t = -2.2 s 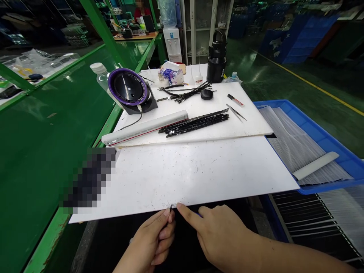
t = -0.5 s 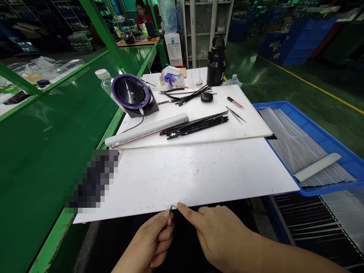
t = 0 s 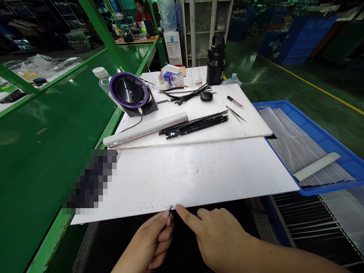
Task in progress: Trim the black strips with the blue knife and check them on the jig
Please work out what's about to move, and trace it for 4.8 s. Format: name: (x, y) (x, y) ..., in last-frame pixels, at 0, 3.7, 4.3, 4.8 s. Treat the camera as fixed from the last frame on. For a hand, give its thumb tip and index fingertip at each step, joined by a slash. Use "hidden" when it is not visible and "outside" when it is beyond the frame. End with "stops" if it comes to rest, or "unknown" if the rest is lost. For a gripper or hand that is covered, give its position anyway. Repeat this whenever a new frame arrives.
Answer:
blue utility knife: (175, 209) (233, 159) (232, 160) (176, 214)
thin black strip: (170, 212) (169, 217) (149, 220) (138, 231)
left hand: (169, 208)/(170, 225) (178, 215)/(179, 213) (152, 207)/(158, 220) (140, 221)/(148, 235)
right hand: (202, 234)/(177, 206) (232, 160)/(227, 153) (240, 164)/(235, 158) (185, 226)/(171, 212)

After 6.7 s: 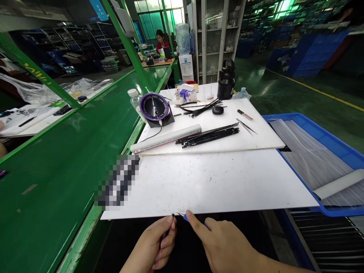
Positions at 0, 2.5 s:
blue utility knife: (185, 218) (240, 187)
thin black strip: (173, 218) (189, 171)
long white jig: (167, 139) (167, 172)
left hand: (172, 214)/(176, 230) (102, 229)/(110, 198)
right hand: (210, 244)/(187, 214) (248, 132)/(244, 134)

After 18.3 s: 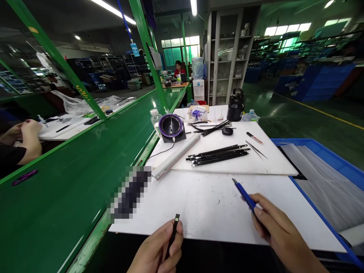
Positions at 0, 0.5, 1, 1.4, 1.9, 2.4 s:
blue utility knife: (246, 197) (217, 232) (222, 247) (214, 242) (211, 244) (208, 242)
thin black strip: (173, 235) (188, 250) (194, 244) (199, 239) stops
left hand: (175, 221)/(184, 230) (190, 241)/(192, 268) (195, 238)/(198, 262) (199, 234)/(203, 256) (202, 234)/(202, 261) (200, 237)/(201, 262)
right hand: (251, 206)/(239, 200) (220, 246)/(209, 236) (228, 266)/(212, 242) (230, 262)/(212, 235) (232, 265)/(211, 238) (231, 272)/(212, 239)

